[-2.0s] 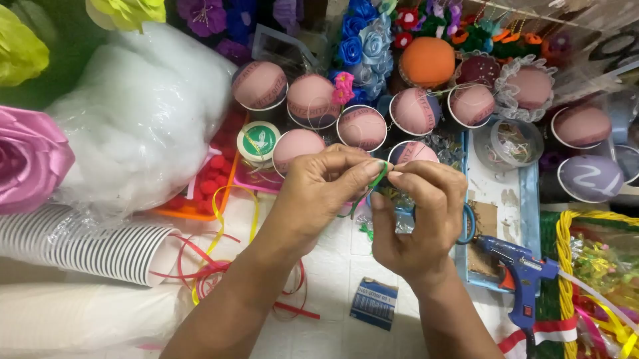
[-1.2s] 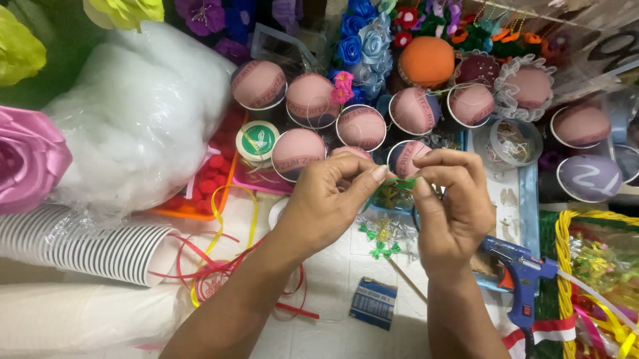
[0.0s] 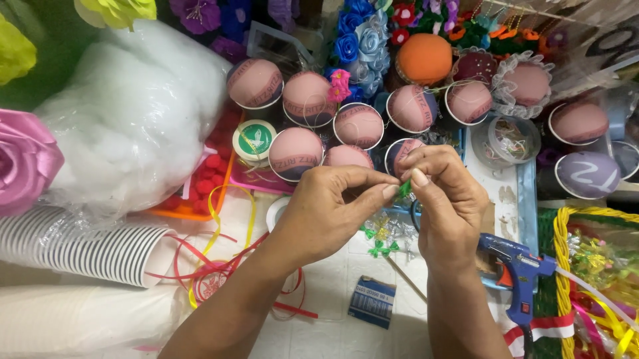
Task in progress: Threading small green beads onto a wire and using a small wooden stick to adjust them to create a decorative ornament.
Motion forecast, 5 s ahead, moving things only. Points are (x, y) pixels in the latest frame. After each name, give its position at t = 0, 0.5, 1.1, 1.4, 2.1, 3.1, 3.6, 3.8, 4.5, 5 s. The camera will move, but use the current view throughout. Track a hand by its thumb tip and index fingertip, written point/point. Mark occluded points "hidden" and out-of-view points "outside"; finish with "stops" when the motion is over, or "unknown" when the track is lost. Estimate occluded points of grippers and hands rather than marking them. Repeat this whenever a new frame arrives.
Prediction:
left hand: (387, 191)/(400, 187) (390, 199)/(398, 192) (394, 199)/(400, 195) (393, 195)/(401, 200) (392, 191)/(399, 201) (388, 192)/(395, 195) (386, 196)/(396, 196) (387, 197)/(398, 192) (386, 198)/(386, 201) (385, 195)/(391, 195)
right hand: (416, 173)/(404, 180) (415, 177)/(399, 180) (409, 190)/(403, 189) (409, 191)/(407, 191) (412, 192)/(408, 192) (415, 185)/(399, 183) (403, 185)/(395, 185) (410, 180)/(402, 184) (412, 182)/(410, 189) (418, 180)/(417, 186)

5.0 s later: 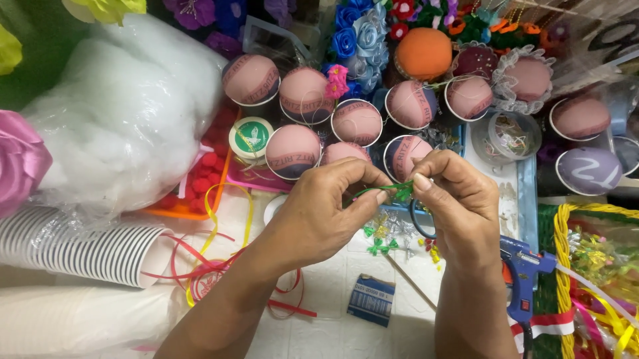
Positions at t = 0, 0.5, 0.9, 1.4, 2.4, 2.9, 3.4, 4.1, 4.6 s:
small green ribbon bow: (401, 190) (399, 191) (398, 188) (398, 189) (395, 188) (394, 189) (393, 193) (393, 187) (379, 177)
left hand: (384, 194)/(390, 193) (384, 197)/(386, 200) (389, 199)/(392, 198) (387, 198)/(394, 196) (391, 192)/(397, 182) (394, 197)/(395, 191) (389, 191)/(387, 194) (393, 200)/(392, 187) (380, 205)/(390, 167)
right hand: (418, 178)/(416, 184) (415, 181)/(413, 186) (414, 178)/(414, 187) (413, 176)/(412, 186) (404, 182)/(405, 188) (402, 180)/(399, 186) (400, 184)/(401, 187) (401, 178)/(402, 184) (385, 187)/(386, 193)

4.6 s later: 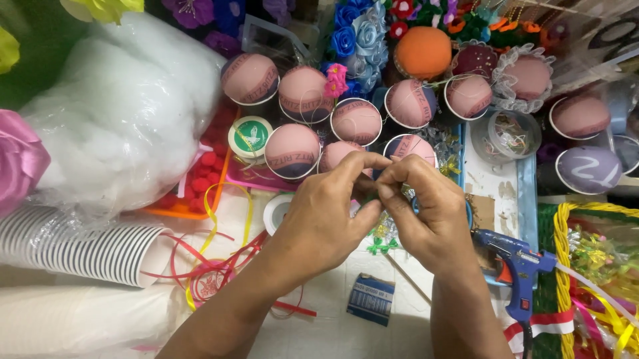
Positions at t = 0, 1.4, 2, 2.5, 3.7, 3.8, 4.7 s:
small green ribbon bow: (377, 176) (391, 179) (393, 184) (393, 184) stops
left hand: (379, 204)/(388, 166) (379, 186)/(391, 182) (381, 196)/(394, 190) (382, 193)/(392, 194) (392, 195)/(395, 200) stops
right hand: (384, 186)/(384, 191) (415, 167)/(396, 164) (402, 186)/(396, 183) (401, 188)/(399, 192) (409, 194)/(410, 200) (408, 193)/(410, 199) (404, 189)/(406, 192)

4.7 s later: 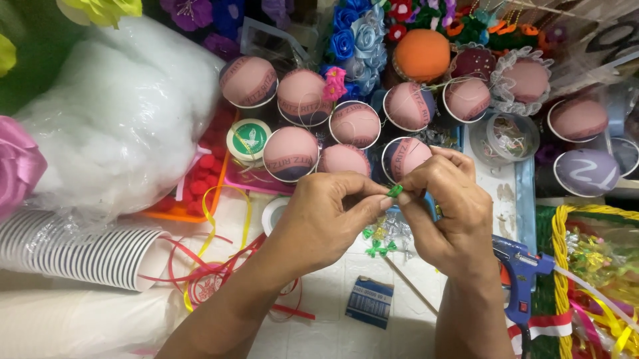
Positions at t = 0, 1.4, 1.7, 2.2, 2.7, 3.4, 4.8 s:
left hand: (391, 200)/(394, 204) (382, 183)/(401, 176) (393, 188)/(397, 179) (390, 192)/(391, 188) (393, 205)/(401, 186) (386, 196)/(396, 199) (381, 196)/(390, 195)
right hand: (403, 192)/(405, 195) (421, 189)/(415, 191) (414, 192)/(408, 198) (407, 190)/(397, 172) (407, 181)/(411, 189) (414, 181)/(415, 185) (406, 182)/(408, 192)

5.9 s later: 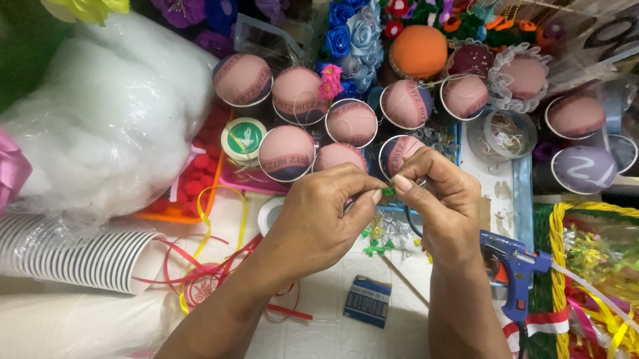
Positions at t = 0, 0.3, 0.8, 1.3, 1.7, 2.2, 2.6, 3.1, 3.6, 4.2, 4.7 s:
left hand: (374, 193)/(387, 193) (382, 194)/(386, 196) (383, 187)/(386, 192) (380, 193)/(381, 193) (377, 188)/(378, 192) (384, 201)/(386, 196) (386, 195)/(392, 190) (393, 198)/(394, 190) (387, 196)/(393, 196) (380, 194)/(383, 209) (392, 202)/(391, 201)
right hand: (399, 180)/(401, 190) (399, 175)/(403, 188) (404, 172)/(408, 186) (401, 174)/(405, 186) (398, 176)/(402, 187) (411, 170)/(411, 178) (406, 174)/(410, 182) (399, 181)/(404, 192) (405, 182)/(394, 186) (392, 183)/(397, 195) (408, 174)/(409, 185)

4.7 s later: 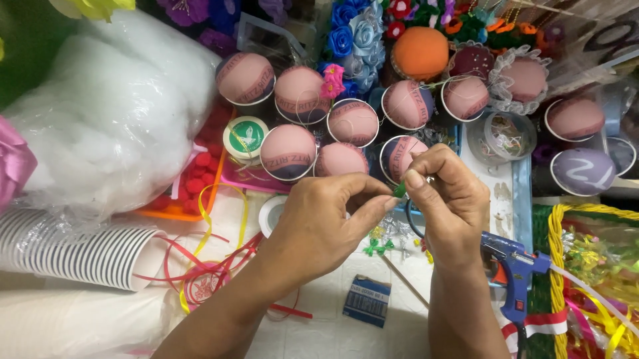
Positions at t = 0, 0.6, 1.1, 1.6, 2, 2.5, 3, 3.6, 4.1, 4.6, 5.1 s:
small green ribbon bow: (399, 189) (390, 188) (389, 176) (377, 164) (376, 162) (387, 182) (396, 195) (384, 195) (386, 188) stops
left hand: (393, 200)/(392, 200) (384, 190)/(389, 200) (376, 182)/(393, 179) (374, 180)/(379, 164) (372, 177)/(379, 161) (382, 192)/(393, 177) (384, 198)/(402, 185) (383, 204)/(397, 209) (381, 197)/(391, 202) stops
right hand: (410, 173)/(411, 185) (397, 191)/(401, 198) (390, 183)/(389, 191) (393, 223)/(374, 173) (403, 224)/(377, 167) (406, 186)/(401, 155) (405, 181)/(402, 189) (392, 184)/(394, 196) (396, 186)/(394, 188) (399, 187)/(397, 189) (392, 187)/(382, 172)

